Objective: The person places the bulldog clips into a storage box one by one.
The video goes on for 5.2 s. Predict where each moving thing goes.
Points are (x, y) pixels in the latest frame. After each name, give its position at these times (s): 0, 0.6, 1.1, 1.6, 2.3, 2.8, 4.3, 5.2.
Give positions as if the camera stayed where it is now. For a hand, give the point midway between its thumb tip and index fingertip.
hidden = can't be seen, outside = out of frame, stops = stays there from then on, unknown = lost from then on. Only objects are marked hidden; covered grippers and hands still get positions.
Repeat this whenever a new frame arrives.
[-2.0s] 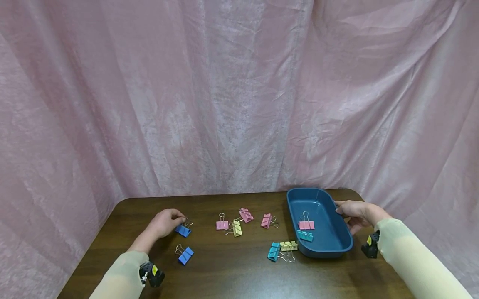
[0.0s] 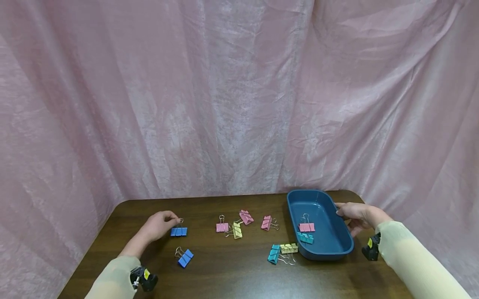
blue bulldog clip: (179, 232) (183, 225) (193, 222) (200, 220) (216, 219) (227, 221) (267, 230) (286, 232)
left hand: (177, 221) (181, 214) (191, 210) (199, 209) (214, 208) (225, 209) (264, 218) (285, 219)

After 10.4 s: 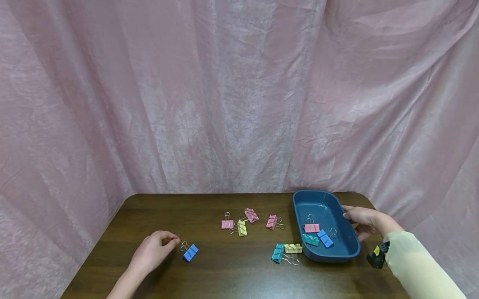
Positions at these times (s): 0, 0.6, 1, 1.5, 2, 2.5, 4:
blue bulldog clip: (191, 252) (191, 252) (191, 252) (191, 253) (192, 252) (192, 252) (199, 247)
left hand: (177, 239) (180, 242) (180, 244) (181, 244) (182, 245) (182, 245) (191, 235)

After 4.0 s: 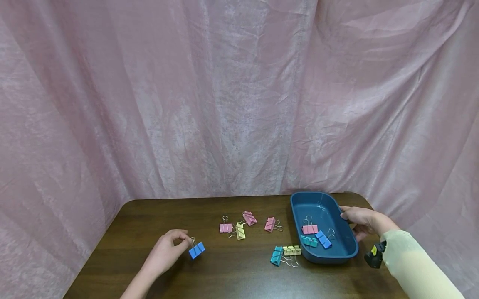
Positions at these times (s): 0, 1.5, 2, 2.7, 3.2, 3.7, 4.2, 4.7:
blue bulldog clip: (197, 251) (218, 243) (228, 242) (237, 239) (247, 235) (261, 231) (270, 230) (282, 232)
left hand: (189, 240) (212, 232) (220, 231) (230, 228) (240, 224) (254, 220) (264, 218) (277, 219)

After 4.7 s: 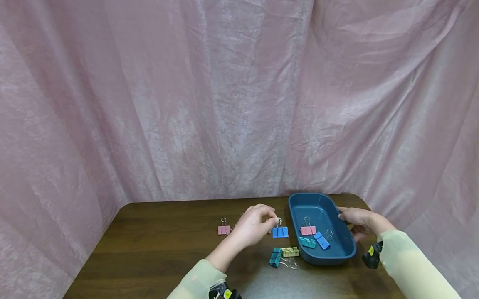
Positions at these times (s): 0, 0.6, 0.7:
blue bulldog clip: (280, 233) (294, 235) (296, 236)
left hand: (275, 220) (289, 222) (291, 222)

